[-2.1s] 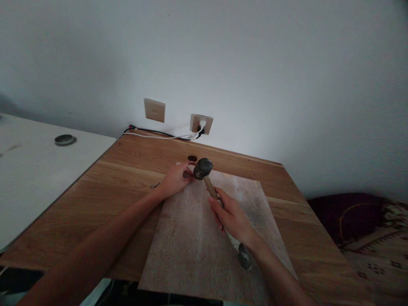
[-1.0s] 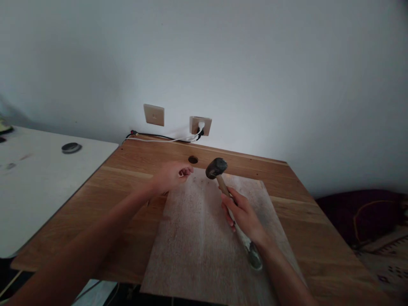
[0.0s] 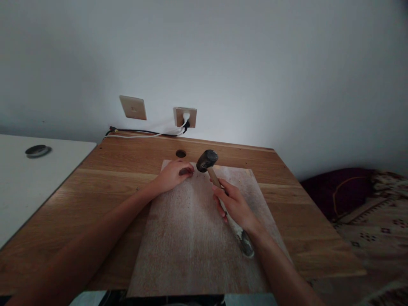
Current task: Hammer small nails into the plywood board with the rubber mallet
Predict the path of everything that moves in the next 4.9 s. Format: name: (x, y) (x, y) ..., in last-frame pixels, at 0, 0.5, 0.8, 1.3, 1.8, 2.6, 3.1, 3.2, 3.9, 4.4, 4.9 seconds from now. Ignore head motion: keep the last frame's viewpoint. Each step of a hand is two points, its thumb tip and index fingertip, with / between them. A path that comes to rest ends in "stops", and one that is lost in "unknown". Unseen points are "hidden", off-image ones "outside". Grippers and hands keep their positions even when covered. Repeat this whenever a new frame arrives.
rubber mallet: (221, 193) (216, 196) (215, 198) (218, 195) (234, 186) (222, 201) (221, 201) (223, 201) (222, 201) (226, 198) (240, 190)
small metal nail: hidden hidden hidden (154, 169) (200, 170) (197, 174) hidden hidden hidden (197, 176) (197, 176)
small metal nail: hidden hidden hidden hidden hidden hidden hidden hidden (155, 171) (160, 163) (204, 173)
left hand: (189, 174)/(193, 174) (190, 175)/(194, 159) (160, 168)/(162, 165) (157, 174)/(158, 175) (196, 175)/(204, 171) (198, 176)/(202, 164) (171, 175)/(175, 169) (157, 179)/(158, 178) (158, 178)/(159, 174) (162, 165)/(162, 167) (200, 175)/(206, 179)
right hand: (211, 186)/(210, 189) (206, 193)/(204, 193) (205, 195)/(201, 191) (208, 192)/(205, 190) (225, 178)/(224, 181) (212, 194)/(210, 196) (212, 196)/(207, 191) (213, 195)/(209, 190) (212, 196)/(207, 190) (216, 192)/(212, 189) (232, 180)/(229, 182)

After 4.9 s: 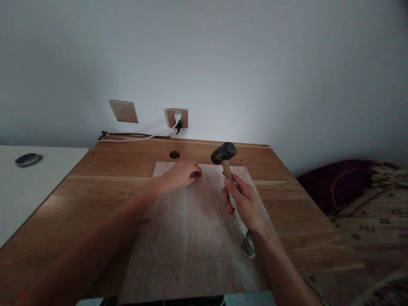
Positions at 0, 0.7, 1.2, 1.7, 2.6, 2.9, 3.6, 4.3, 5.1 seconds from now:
rubber mallet: (232, 190) (224, 203) (222, 202) (221, 204) (244, 192) (242, 193) (236, 199) (232, 203) (228, 205)
left hand: (194, 176)/(200, 179) (197, 177)/(202, 164) (197, 177)/(203, 164) unknown
right hand: (223, 180)/(221, 182) (213, 194)/(214, 201) (212, 196)/(212, 201) (211, 197)/(209, 198) (237, 180)/(233, 179) (235, 181)/(230, 182) (227, 188)/(228, 198) (222, 194)/(220, 199) (220, 196)/(221, 203)

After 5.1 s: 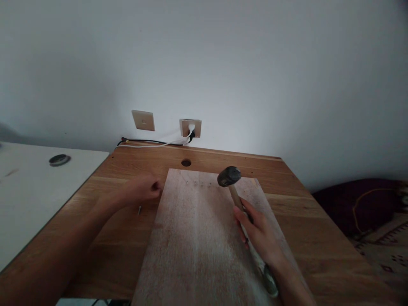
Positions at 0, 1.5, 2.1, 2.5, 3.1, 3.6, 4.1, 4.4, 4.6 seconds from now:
rubber mallet: (241, 217) (252, 220) (250, 219) (240, 219) (247, 220) (263, 218) (267, 215) stops
small metal nail: (159, 187) (224, 182) (219, 180) (217, 182) (224, 187) stops
small metal nail: hidden (149, 197) (149, 197) (149, 197) (149, 196) (192, 179) (241, 182) stops
left hand: (156, 191)/(154, 192) (220, 186)/(228, 175) (215, 186)/(223, 179) (214, 186)/(222, 173) (145, 201)/(146, 204) (188, 183)/(191, 181) (233, 185)/(239, 187) (235, 187)/(243, 187) (237, 189)/(239, 185)
right hand: (232, 207)/(232, 214) (242, 209)/(241, 216) (240, 207)/(239, 217) (231, 208)/(228, 210) (238, 208)/(239, 218) (258, 202)/(252, 202) (262, 201)/(257, 210) stops

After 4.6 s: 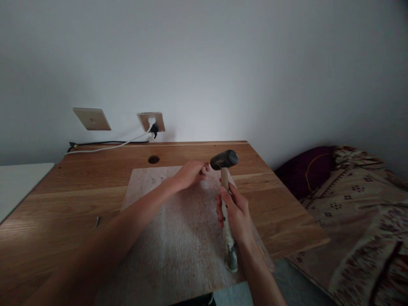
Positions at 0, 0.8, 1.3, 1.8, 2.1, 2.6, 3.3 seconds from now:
rubber mallet: (226, 198) (221, 200) (220, 204) (221, 204) (228, 201) (234, 198) (235, 199)
small metal nail: (206, 172) (204, 172) (198, 178) stops
small metal nail: (97, 222) (97, 222) (97, 222) (105, 217) (166, 183) (218, 166) (215, 171)
left hand: (206, 178)/(208, 174) (203, 177)/(208, 170) (117, 199)/(129, 200) (90, 223)/(111, 219) (166, 185)/(170, 186) (209, 172)/(218, 172) (212, 177)/(217, 173)
right hand: (220, 186)/(218, 196) (213, 191)/(214, 198) (209, 196)/(213, 205) (211, 195)/(214, 205) (221, 192)/(221, 197) (230, 189)/(229, 198) (232, 190)/(229, 198)

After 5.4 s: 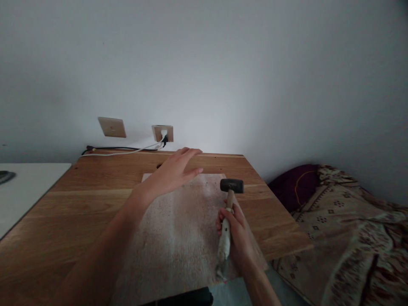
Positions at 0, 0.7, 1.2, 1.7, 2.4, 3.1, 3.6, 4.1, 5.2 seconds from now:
rubber mallet: (228, 214) (200, 208) stops
plywood board: (182, 225) (187, 223) (221, 210) (234, 204) (235, 204) (234, 203) (235, 203) (233, 203) (187, 220)
left hand: (200, 169)/(201, 154) (139, 225)/(141, 215) (192, 222)/(194, 211) (207, 229)/(210, 214) (207, 229)/(209, 216) (207, 229)/(210, 216) (207, 229)/(210, 217) (209, 233)/(214, 216) (144, 217)/(148, 211)
right hand: (221, 206)/(223, 206) (221, 242)/(218, 224) (259, 224)/(254, 210) (275, 222)/(270, 209) (277, 224)/(269, 209) (277, 224)/(269, 209) (274, 222)/(270, 207) (274, 223)/(268, 207) (210, 175)/(213, 175)

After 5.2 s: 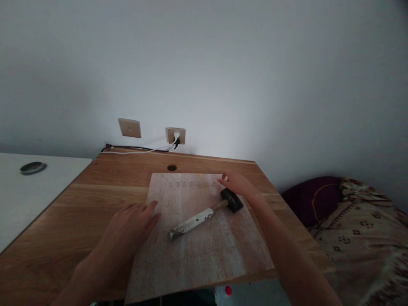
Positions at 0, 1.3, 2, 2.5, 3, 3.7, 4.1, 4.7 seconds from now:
plywood board: (194, 224) (191, 221) (191, 221) (191, 221) (191, 221) (191, 221) (191, 221) (159, 213)
left hand: (154, 215)/(158, 210) (182, 172)/(178, 178) (186, 184)/(183, 187) (187, 182)/(182, 185) (180, 172)/(180, 175) (187, 178)/(191, 189) (183, 208)/(185, 206) (125, 241)/(130, 221)
right hand: (220, 179)/(223, 180) (199, 183)/(199, 185) (195, 183)/(191, 187) (195, 183)/(191, 188) (193, 179)/(187, 182) (201, 189)/(195, 185) (252, 226)/(249, 216) (210, 239)/(211, 218)

